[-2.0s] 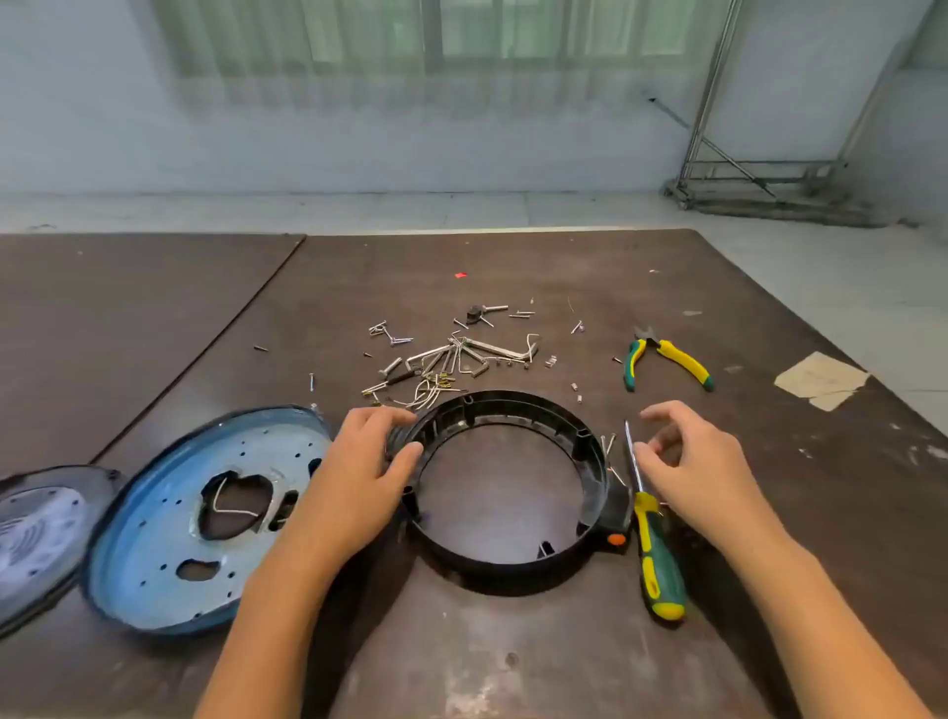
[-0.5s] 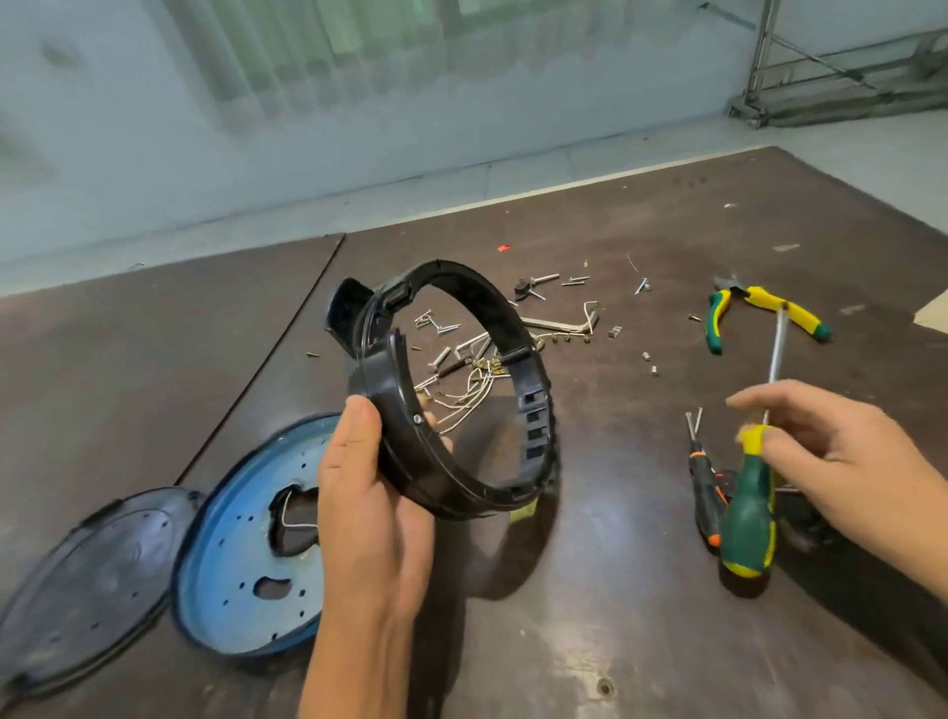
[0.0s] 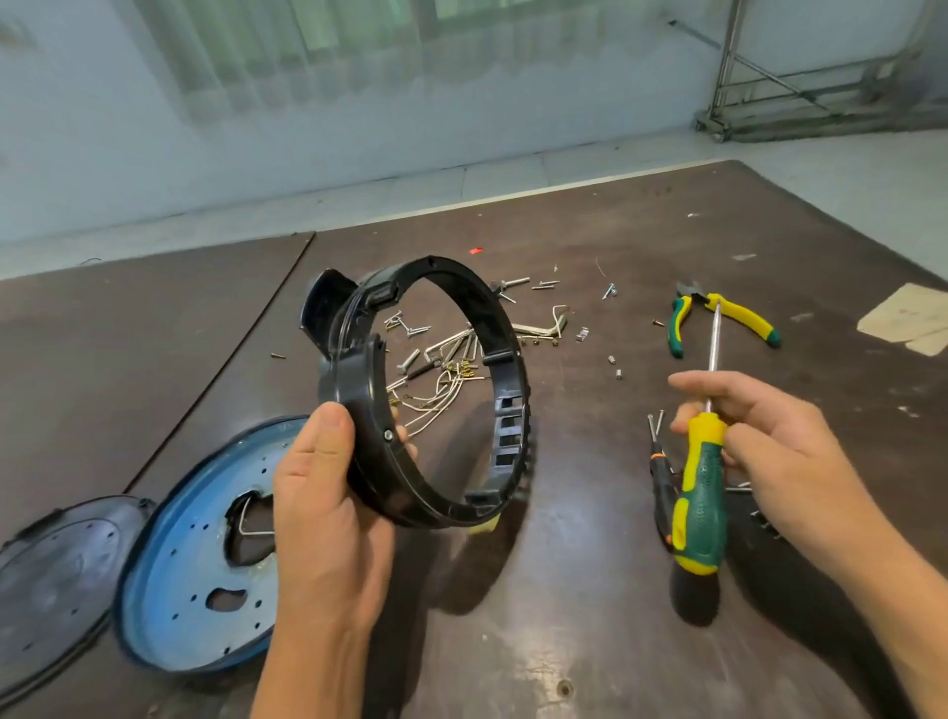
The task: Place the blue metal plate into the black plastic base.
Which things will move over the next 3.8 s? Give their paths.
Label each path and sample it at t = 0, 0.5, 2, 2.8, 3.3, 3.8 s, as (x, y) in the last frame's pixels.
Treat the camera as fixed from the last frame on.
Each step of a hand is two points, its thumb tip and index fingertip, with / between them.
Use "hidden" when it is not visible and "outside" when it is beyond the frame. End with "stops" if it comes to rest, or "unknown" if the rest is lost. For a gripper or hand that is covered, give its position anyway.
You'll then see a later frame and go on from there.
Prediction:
black plastic ring base: (430, 391) (531, 437) (502, 502) stops
blue metal plate: (230, 541) (230, 541) (234, 524) (360, 384) (206, 336) (483, 444)
green and yellow screwdriver: (704, 467) (722, 445) (613, 521) (605, 582) stops
black and orange screwdriver: (662, 486) (662, 486) (662, 486) (662, 486) (667, 481) (663, 453)
white wire with black socket: (432, 394) (432, 394) (432, 394) (221, 527) (282, 510) (282, 510)
left hand: (351, 408)/(384, 406) (537, 484)/(528, 517) (330, 561)/(334, 474) (349, 526)/(422, 458) (247, 504)/(275, 417) (430, 579)/(520, 515)
right hand: (714, 440)/(666, 394) (693, 436)/(689, 357) (638, 484)/(642, 471) (676, 469)/(616, 447) (657, 484)/(657, 425) (670, 457)/(669, 424)

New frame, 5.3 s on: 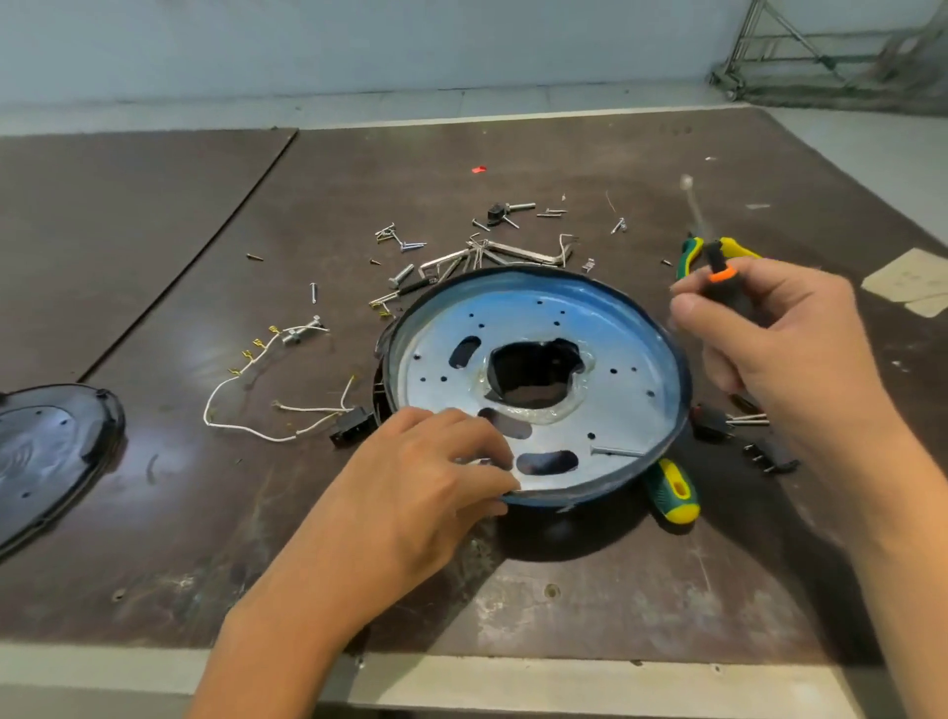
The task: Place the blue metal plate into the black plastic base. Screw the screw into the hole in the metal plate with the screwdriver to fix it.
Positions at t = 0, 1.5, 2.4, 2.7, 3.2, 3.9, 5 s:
blue metal plate: (533, 385) (521, 327) (524, 339) (519, 332) (524, 316) (520, 325) (483, 344)
black and orange screwdriver: (721, 274) (603, 409) (592, 372) (556, 334) (537, 367) (535, 376) (642, 284)
long silver screw: (616, 452) hidden hidden (544, 409) (540, 444) (530, 454) hidden
left hand: (498, 507)/(516, 494) (457, 458)/(487, 470) (468, 465)/(495, 473) (490, 451)/(502, 460) (514, 447)/(517, 454) (516, 453)/(518, 455) (487, 447)/(487, 434)
right hand: (677, 298)/(677, 298) (562, 445)/(616, 427) (576, 387)/(622, 410) (521, 356)/(557, 401) (512, 399)/(535, 431) (512, 419)/(530, 433) (599, 302)/(588, 328)

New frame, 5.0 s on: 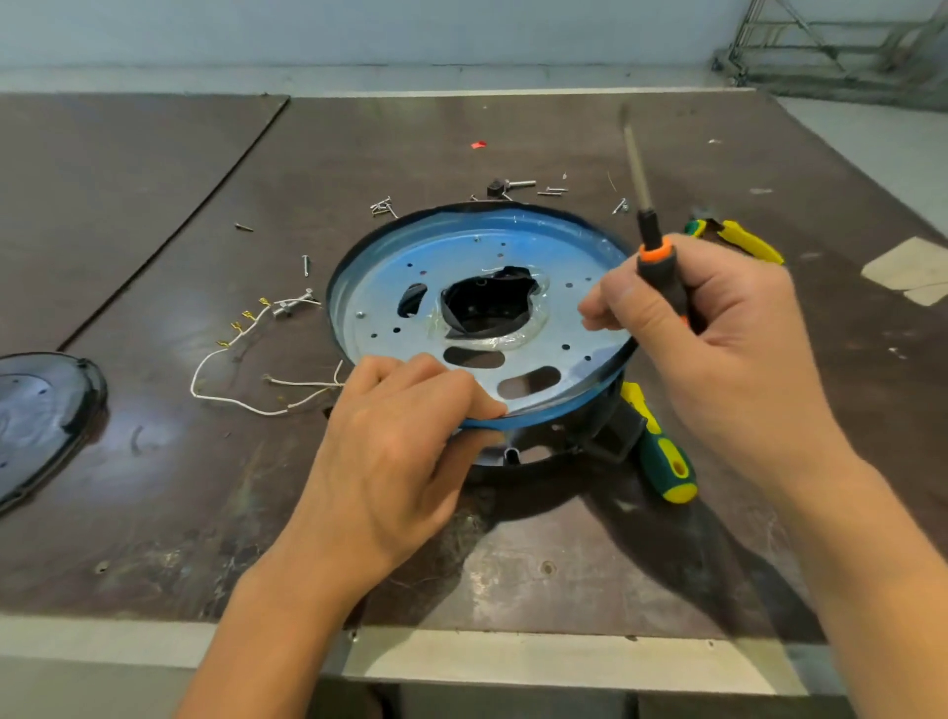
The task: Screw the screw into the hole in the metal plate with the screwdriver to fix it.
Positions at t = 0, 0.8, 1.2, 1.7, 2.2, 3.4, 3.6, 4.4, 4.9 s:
blue metal plate: (486, 316) (514, 325) (513, 349) (510, 359) (509, 352) (500, 355) (500, 355) (499, 355) (492, 358)
black and orange screwdriver: (656, 252) (596, 313) (575, 331) (549, 346) (509, 378) (519, 361) stops
left hand: (487, 422)/(487, 409) (488, 440)/(487, 457) (492, 469)/(493, 465) (507, 485)/(492, 467) (484, 485)/(488, 464) (495, 480)/(495, 460) stops
right hand: (610, 272)/(596, 301) (570, 333)/(577, 363) (556, 351)/(568, 374) (530, 369)/(543, 382) (495, 440)/(520, 421) (499, 444)/(523, 408) (494, 440)/(514, 402) (495, 440)/(515, 407) (498, 444)/(515, 410)

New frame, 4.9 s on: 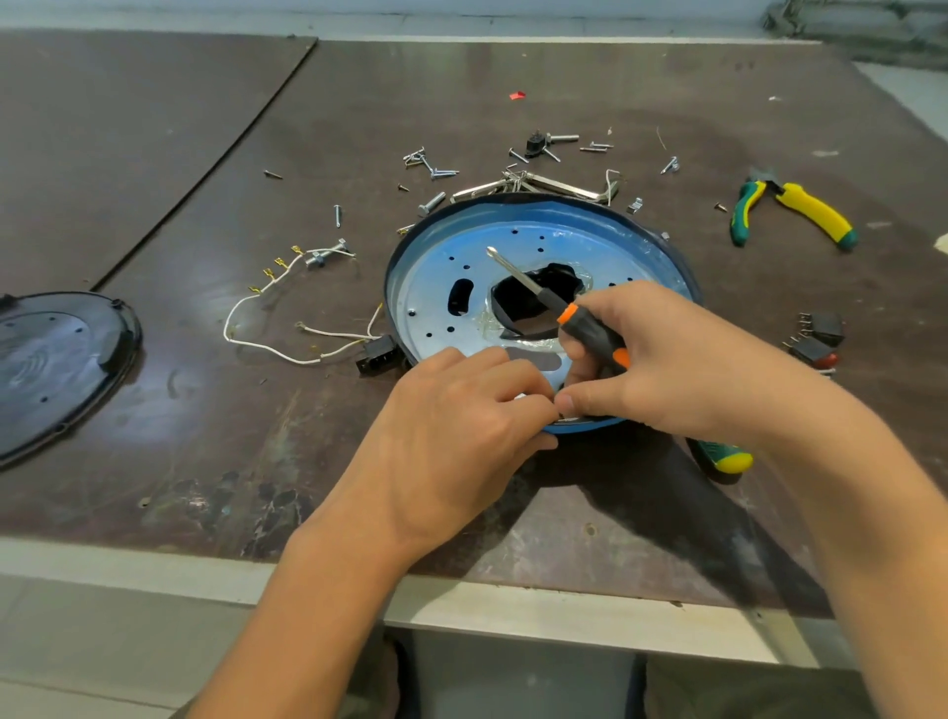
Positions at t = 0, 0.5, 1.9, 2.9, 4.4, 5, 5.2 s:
black and orange screwdriver: (569, 314) (602, 285) (745, 216) (706, 244) (709, 251) (706, 254) (776, 211)
left hand: (540, 433)/(539, 415) (545, 425)/(561, 380) (543, 411)/(541, 409) (546, 429)/(560, 404) (569, 395)/(565, 397) (577, 387)/(571, 397) (557, 311)/(563, 338)
right hand: (545, 401)/(567, 366) (575, 345)/(608, 342) (678, 279)/(705, 253) (665, 299)/(681, 277) (664, 298)/(684, 285) (660, 292)/(676, 299) (736, 231)/(733, 251)

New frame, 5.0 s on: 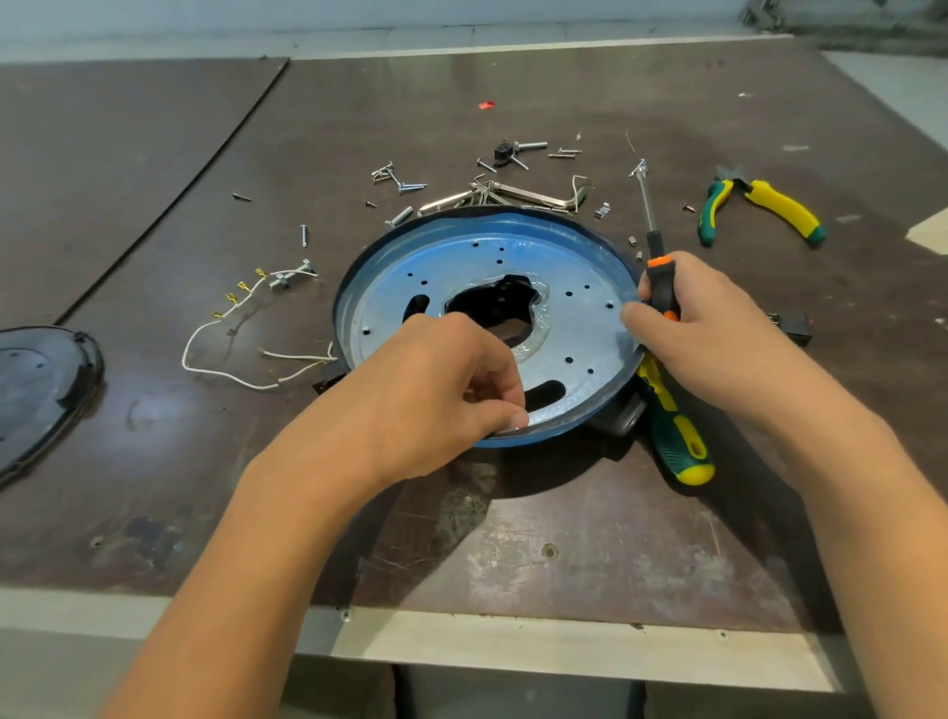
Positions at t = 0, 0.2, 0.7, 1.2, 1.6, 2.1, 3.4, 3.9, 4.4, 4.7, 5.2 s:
black and orange screwdriver: (659, 261) (723, 215) (614, 263) (603, 272) (594, 290) (561, 317) (518, 322) (535, 337) (520, 330) (512, 349) (510, 327)
left hand: (528, 404)/(522, 415) (496, 330)/(509, 355) (513, 458)/(505, 427) (504, 453)/(487, 429) (505, 454)/(498, 423) (505, 453)/(501, 424) (507, 447)/(496, 427) stops
right hand: (617, 301)/(632, 307) (684, 237)/(685, 257) (644, 312)/(608, 256) (637, 201)/(666, 159) (596, 214)/(615, 187) (550, 259)/(555, 230) (495, 270)/(474, 216) (543, 213)/(538, 217) (555, 201)/(493, 226) (493, 251)/(504, 237) (527, 231)/(470, 231)

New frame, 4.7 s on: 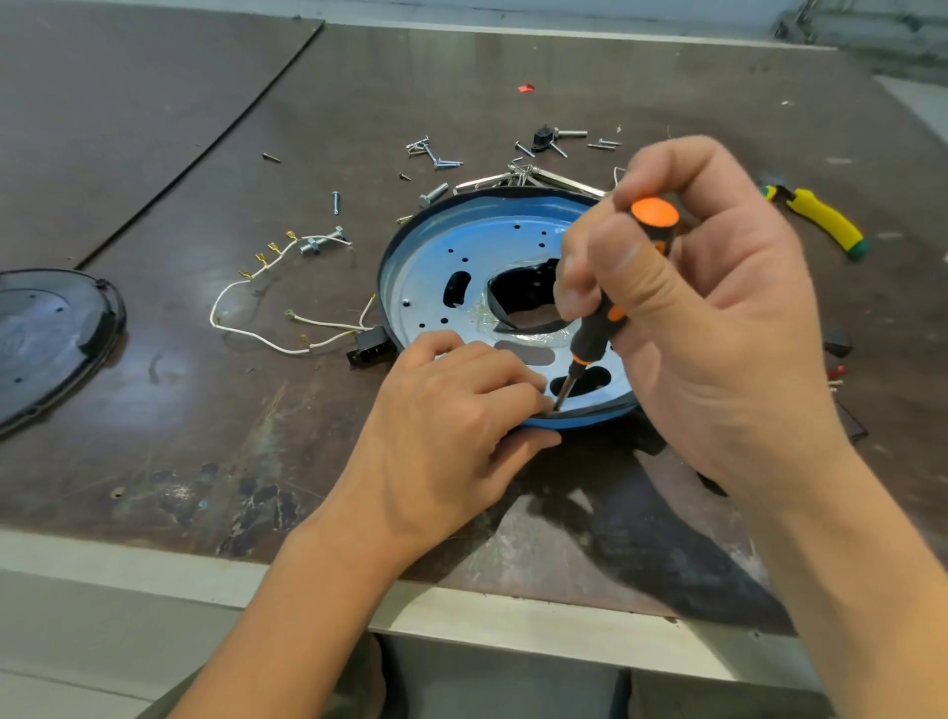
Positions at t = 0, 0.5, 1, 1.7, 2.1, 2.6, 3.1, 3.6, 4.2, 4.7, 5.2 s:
black and orange screwdriver: (601, 323) (593, 302) (595, 319) (591, 309) (594, 303) (613, 309) stops
right hand: (597, 218)/(610, 205) (628, 202)/(566, 197) (573, 235)/(602, 217) (635, 202)/(566, 199) (631, 203)/(581, 205) (609, 211)/(615, 205) (599, 216)/(635, 212) (623, 206)/(601, 195) (598, 229)/(611, 198) (592, 225)/(628, 219) (642, 169)/(608, 208)

